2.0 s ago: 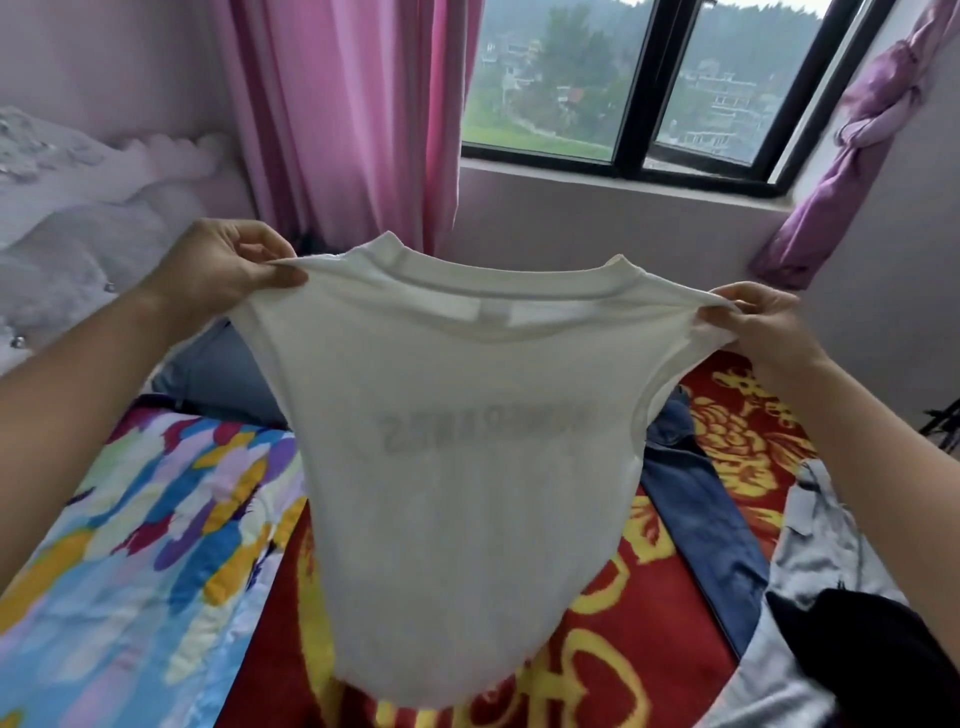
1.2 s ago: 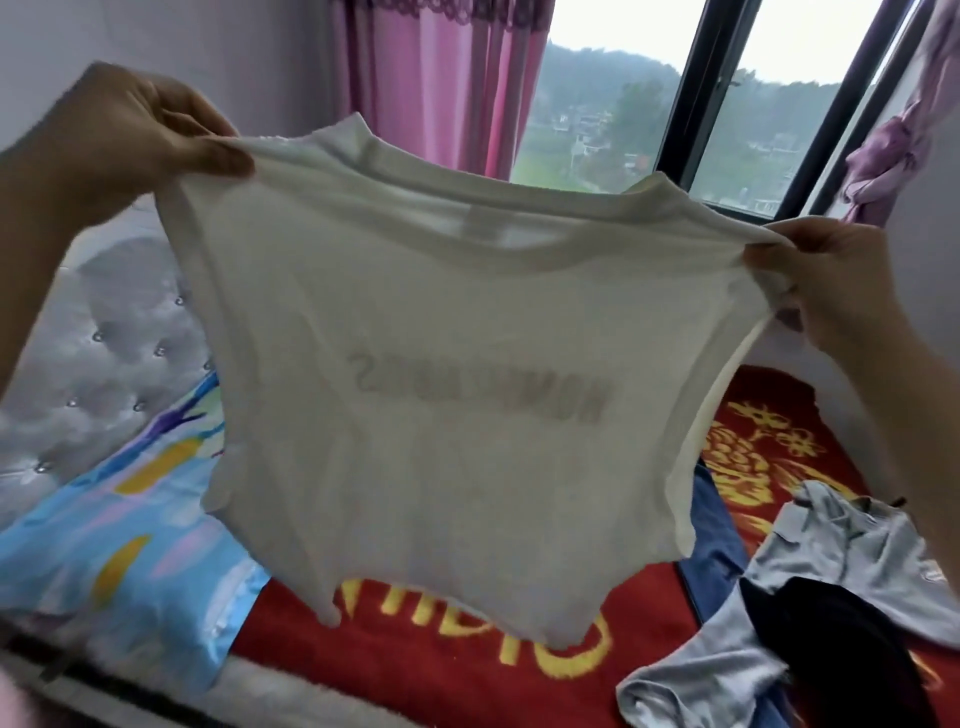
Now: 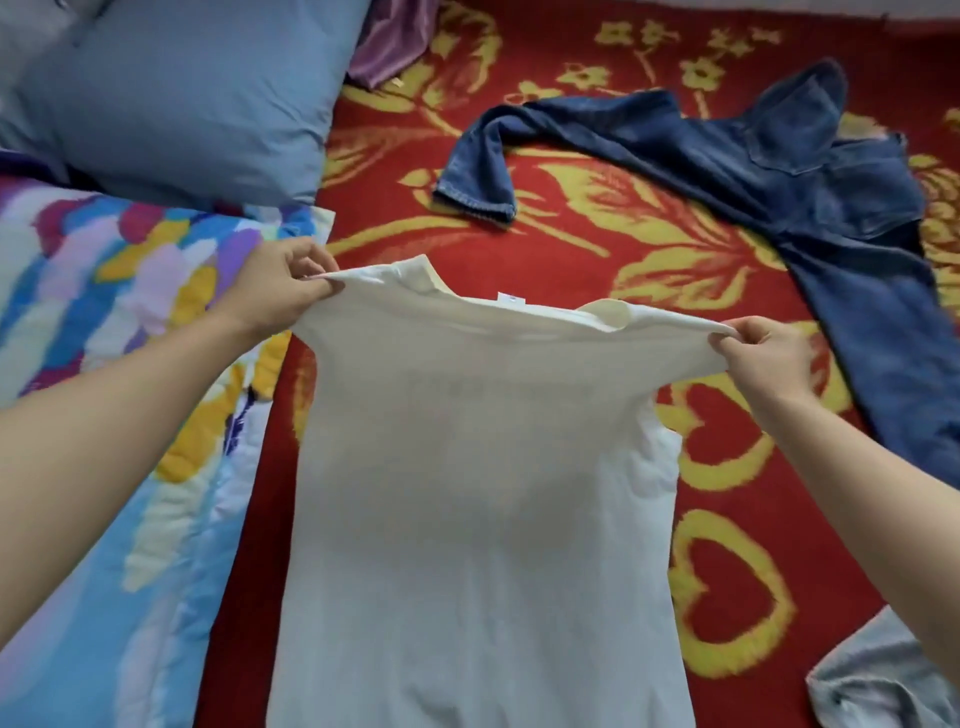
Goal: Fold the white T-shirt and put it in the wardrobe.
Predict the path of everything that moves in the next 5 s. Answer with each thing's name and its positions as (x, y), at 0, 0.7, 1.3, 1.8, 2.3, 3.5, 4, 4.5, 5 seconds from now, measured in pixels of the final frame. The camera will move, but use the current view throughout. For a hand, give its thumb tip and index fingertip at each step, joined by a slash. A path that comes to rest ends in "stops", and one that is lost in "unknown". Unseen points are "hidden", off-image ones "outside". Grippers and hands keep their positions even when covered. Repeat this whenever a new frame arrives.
white T-shirt: (480, 503) (480, 585) (478, 540) (480, 504) (483, 510) (481, 465) (482, 544) (484, 635) (482, 639)
left hand: (341, 283)/(338, 280) (305, 592)/(344, 537) (358, 402)/(345, 401) (400, 393)/(369, 358) (421, 429)/(410, 379) (372, 356)/(375, 347) (307, 463)/(311, 466) (262, 697)/(297, 665) (388, 544)/(355, 497)
right hand: (716, 334)/(702, 331) (659, 576)/(649, 547) (627, 419)/(639, 426) (586, 405)/(596, 378) (557, 460)/(562, 435) (608, 356)/(606, 354) (673, 458)/(670, 455) (658, 703)/(658, 654) (570, 526)/(591, 495)

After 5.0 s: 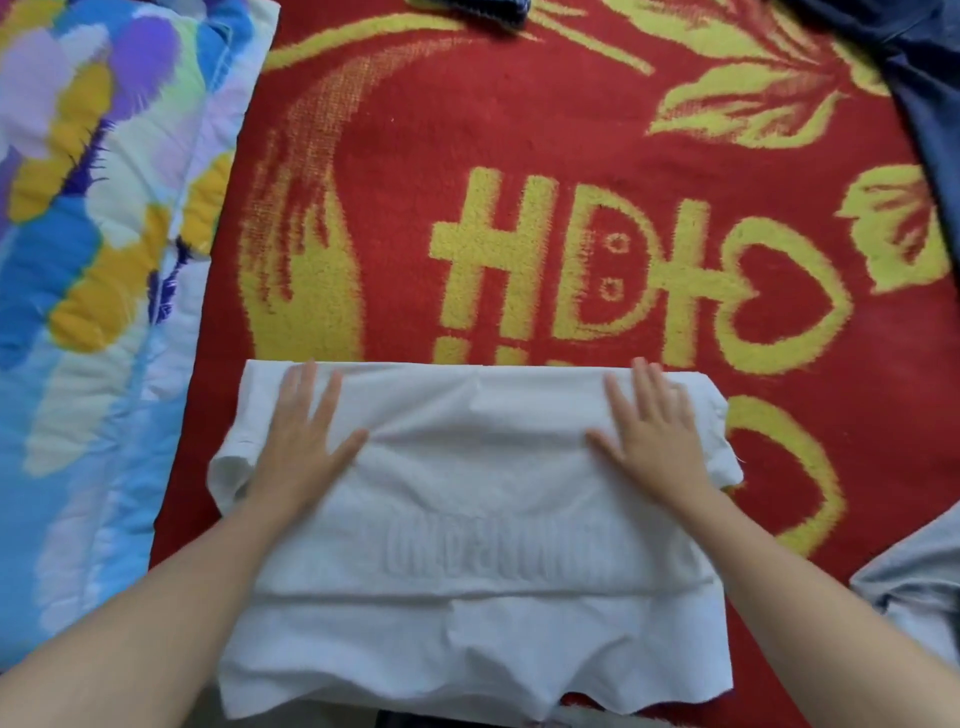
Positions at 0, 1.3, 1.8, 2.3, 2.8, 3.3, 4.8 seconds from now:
white T-shirt: (477, 533) (466, 526) (467, 499) (471, 508) (462, 551) (455, 543) (453, 523)
left hand: (364, 427)/(327, 376) (321, 374)/(300, 300) (299, 353)/(279, 347) (155, 501)/(188, 501) (458, 522)/(442, 450) (226, 449)/(179, 419) (167, 398)/(171, 378)
right hand: (588, 410)/(613, 380) (619, 401)/(628, 342) (683, 386)/(709, 395) (785, 526)/(778, 536) (516, 524)/(531, 477) (641, 470)/(681, 435) (643, 443)/(692, 448)

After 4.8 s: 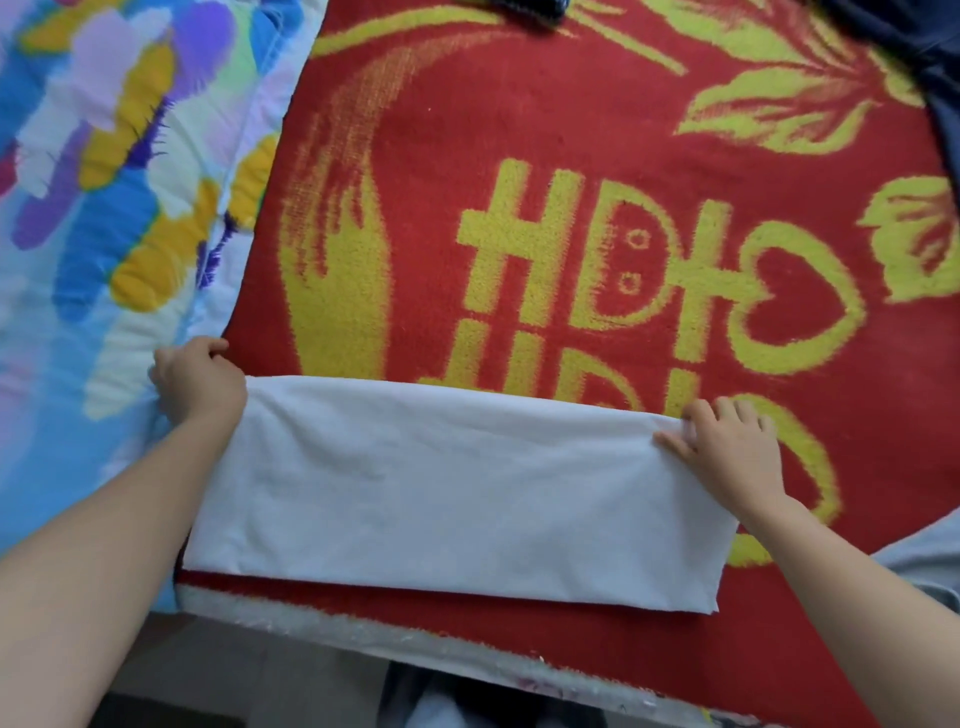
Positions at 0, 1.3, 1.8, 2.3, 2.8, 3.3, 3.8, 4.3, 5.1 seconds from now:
white T-shirt: (465, 492) (328, 517) (292, 473) (311, 480) (291, 471) (176, 636) hidden hidden outside
left hand: (209, 359)/(213, 342) (206, 522)/(181, 503) (362, 583)/(321, 493) (353, 619)/(334, 480) (285, 529)/(277, 477) (87, 672)/(90, 604) unknown
right hand: (652, 431)/(699, 439) (220, 474)/(280, 404) (357, 610)/(354, 504) (456, 484)/(380, 470) (358, 439)/(338, 448) (284, 528)/(230, 550) unknown

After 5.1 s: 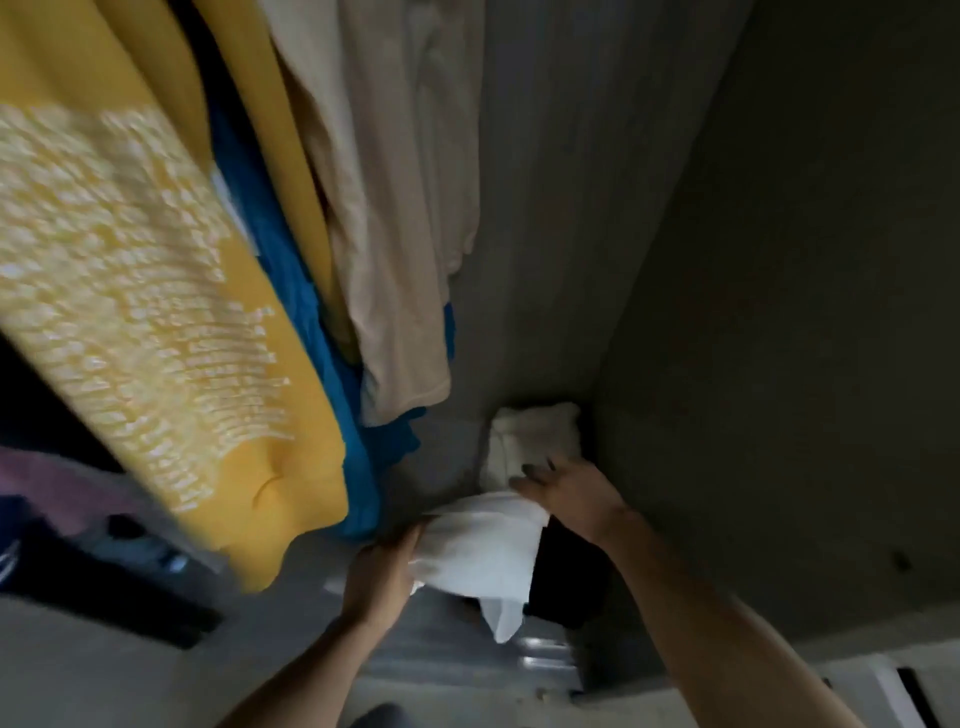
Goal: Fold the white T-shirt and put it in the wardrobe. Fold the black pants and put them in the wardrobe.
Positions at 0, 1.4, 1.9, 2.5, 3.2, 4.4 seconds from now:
white T-shirt: (477, 552) (527, 445) (527, 445) (527, 445) hidden hidden
left hand: (413, 630)/(436, 534) (498, 513)/(505, 478) (550, 512)/(564, 457) unknown
right hand: (575, 545)/(541, 515) (555, 527)/(550, 489) (659, 694)/(655, 601) unknown

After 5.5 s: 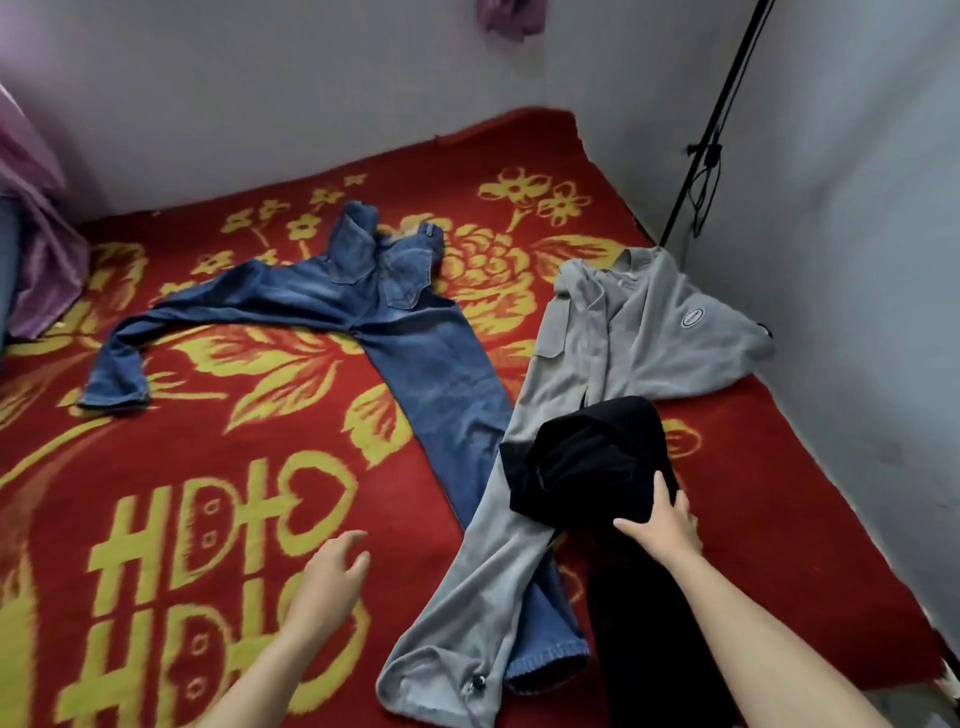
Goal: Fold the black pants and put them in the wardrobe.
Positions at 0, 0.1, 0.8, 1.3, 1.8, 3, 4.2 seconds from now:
black pants: (630, 533) (621, 539) (569, 534) outside outside outside outside
left hand: (363, 554)/(364, 533) (351, 546)/(352, 526) (325, 524)/(320, 492) outside outside outside outside
right hand: (614, 519)/(660, 472) (606, 518)/(646, 467) (551, 480)/(535, 448) outside outside outside outside/(151, 708)

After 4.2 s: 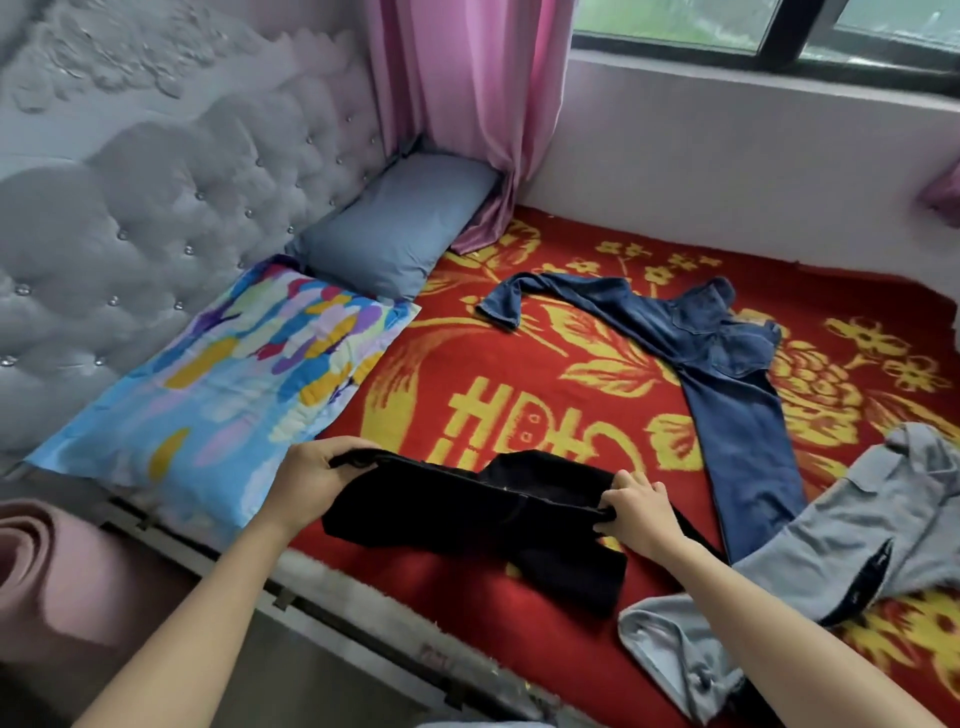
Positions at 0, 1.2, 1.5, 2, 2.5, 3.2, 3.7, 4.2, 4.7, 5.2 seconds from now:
black pants: (487, 518) outside (506, 70) (523, 338) (524, 469) (550, 584) (596, 626) outside outside outside
left hand: (387, 463)/(391, 453) outside outside (377, 270)/(378, 278) (438, 502)/(445, 490) outside outside outside outside outside
right hand: (591, 522)/(595, 501) outside outside (678, 250)/(676, 245) (698, 460)/(681, 438) outside/(738, 710) outside/(832, 698) outside outside outside

